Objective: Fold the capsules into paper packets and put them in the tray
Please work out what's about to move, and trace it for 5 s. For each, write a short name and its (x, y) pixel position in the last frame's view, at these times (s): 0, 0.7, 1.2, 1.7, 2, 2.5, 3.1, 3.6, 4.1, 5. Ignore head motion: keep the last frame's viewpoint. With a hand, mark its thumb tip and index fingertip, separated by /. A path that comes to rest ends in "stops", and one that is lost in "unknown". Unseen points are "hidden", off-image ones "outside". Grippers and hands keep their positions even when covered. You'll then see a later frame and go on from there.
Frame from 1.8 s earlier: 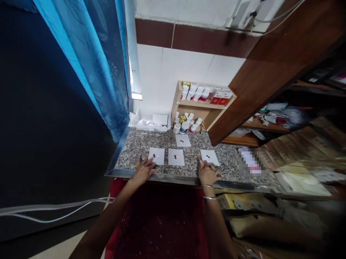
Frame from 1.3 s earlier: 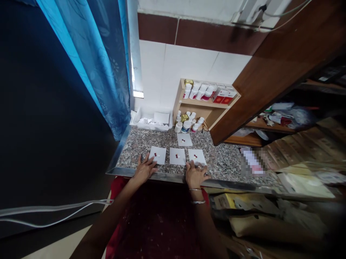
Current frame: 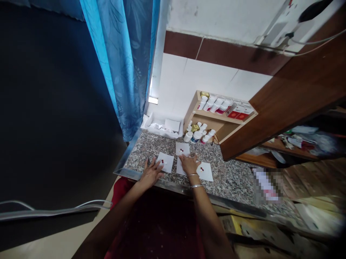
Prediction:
white paper with capsules: (183, 149) (176, 148) (176, 148) (177, 148) (178, 148) (174, 145) (174, 147) stops
left hand: (162, 175)/(164, 167) (162, 163)/(163, 160) (170, 150)/(171, 150) (174, 148)/(174, 149) (173, 147)/(174, 148) (170, 146)/(173, 142) (171, 148)/(173, 146) (174, 148)/(174, 149) (173, 148)/(174, 149) (174, 151)/(171, 153)
right hand: (180, 158)/(182, 156) (177, 154)/(178, 154) (183, 153)/(183, 155) (181, 153)/(183, 156) (182, 153)/(182, 154) (174, 149)/(172, 147) (177, 149)/(175, 148) (178, 151)/(178, 151) (182, 152)/(181, 151) (179, 151)/(178, 152)

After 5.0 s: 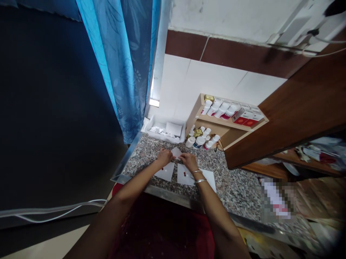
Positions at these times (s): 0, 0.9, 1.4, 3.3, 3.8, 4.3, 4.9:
right hand: (180, 157)/(179, 158) (176, 154)/(174, 154) (173, 155)/(174, 153) (184, 158)/(183, 159) (178, 155)/(178, 154) stops

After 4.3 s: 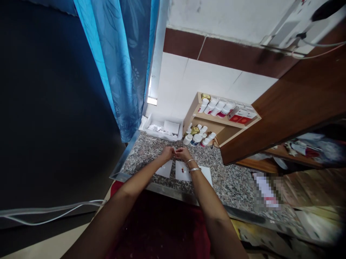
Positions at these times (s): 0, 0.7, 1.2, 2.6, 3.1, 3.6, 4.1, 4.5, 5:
white paper with capsules: (175, 153) (174, 151) (174, 151) (176, 176) (175, 182) (174, 183) (170, 178) (170, 182) (169, 183)
left hand: (175, 154)/(174, 154) (174, 154)/(173, 153) (173, 155)/(171, 153) (173, 180)/(173, 178) (175, 178)/(177, 173) (175, 177)/(174, 178) (168, 174)/(167, 167) (171, 177)/(170, 167) (173, 182)/(170, 164)

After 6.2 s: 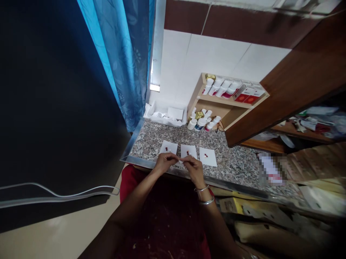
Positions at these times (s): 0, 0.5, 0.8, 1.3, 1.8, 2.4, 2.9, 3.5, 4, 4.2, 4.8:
right hand: (184, 161)/(180, 160) (184, 162)/(182, 161) (183, 163)/(181, 164) (180, 163)/(177, 161) (179, 161)/(176, 156) (178, 161)/(175, 157) (178, 161)/(177, 156) stops

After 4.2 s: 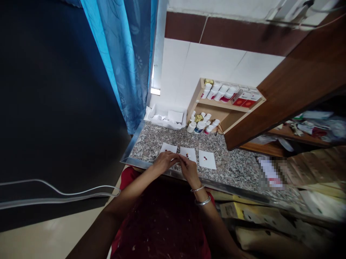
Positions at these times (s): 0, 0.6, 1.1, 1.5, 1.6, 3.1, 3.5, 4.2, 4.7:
white paper with capsules: (178, 160) (181, 158) (180, 157) (178, 159) (178, 160) (155, 123) (156, 115) (158, 118) (158, 118)
left hand: (178, 160)/(180, 159) (178, 163)/(184, 159) (177, 158)/(176, 153) (176, 159)/(174, 160) (176, 159)/(174, 160) (158, 126)/(158, 126) (156, 116)/(155, 116) (162, 126)/(162, 123) (169, 163)/(170, 159)
right hand: (180, 160)/(176, 154) (177, 159)/(175, 156) (182, 160)/(183, 155) (178, 162)/(176, 162) (178, 162)/(176, 163) (185, 171)/(181, 171) (183, 172)/(179, 174) (181, 171)/(179, 170) (179, 157)/(176, 154)

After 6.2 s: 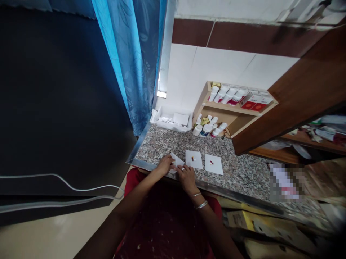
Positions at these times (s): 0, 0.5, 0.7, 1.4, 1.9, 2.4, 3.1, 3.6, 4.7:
left hand: (174, 167)/(176, 162) (172, 164)/(173, 161) (168, 169)/(169, 163) (171, 160)/(170, 160) (172, 160)/(171, 160) (165, 163)/(166, 162) (175, 162)/(176, 165) (176, 163)/(176, 166) (176, 166)/(175, 164)
right hand: (179, 172)/(175, 168) (178, 172)/(176, 169) (178, 170)/(177, 170) (178, 160)/(180, 162) (178, 162)/(177, 159) (173, 162)/(173, 162) (176, 165)/(174, 162) (177, 166)/(176, 164) (180, 162)/(180, 161)

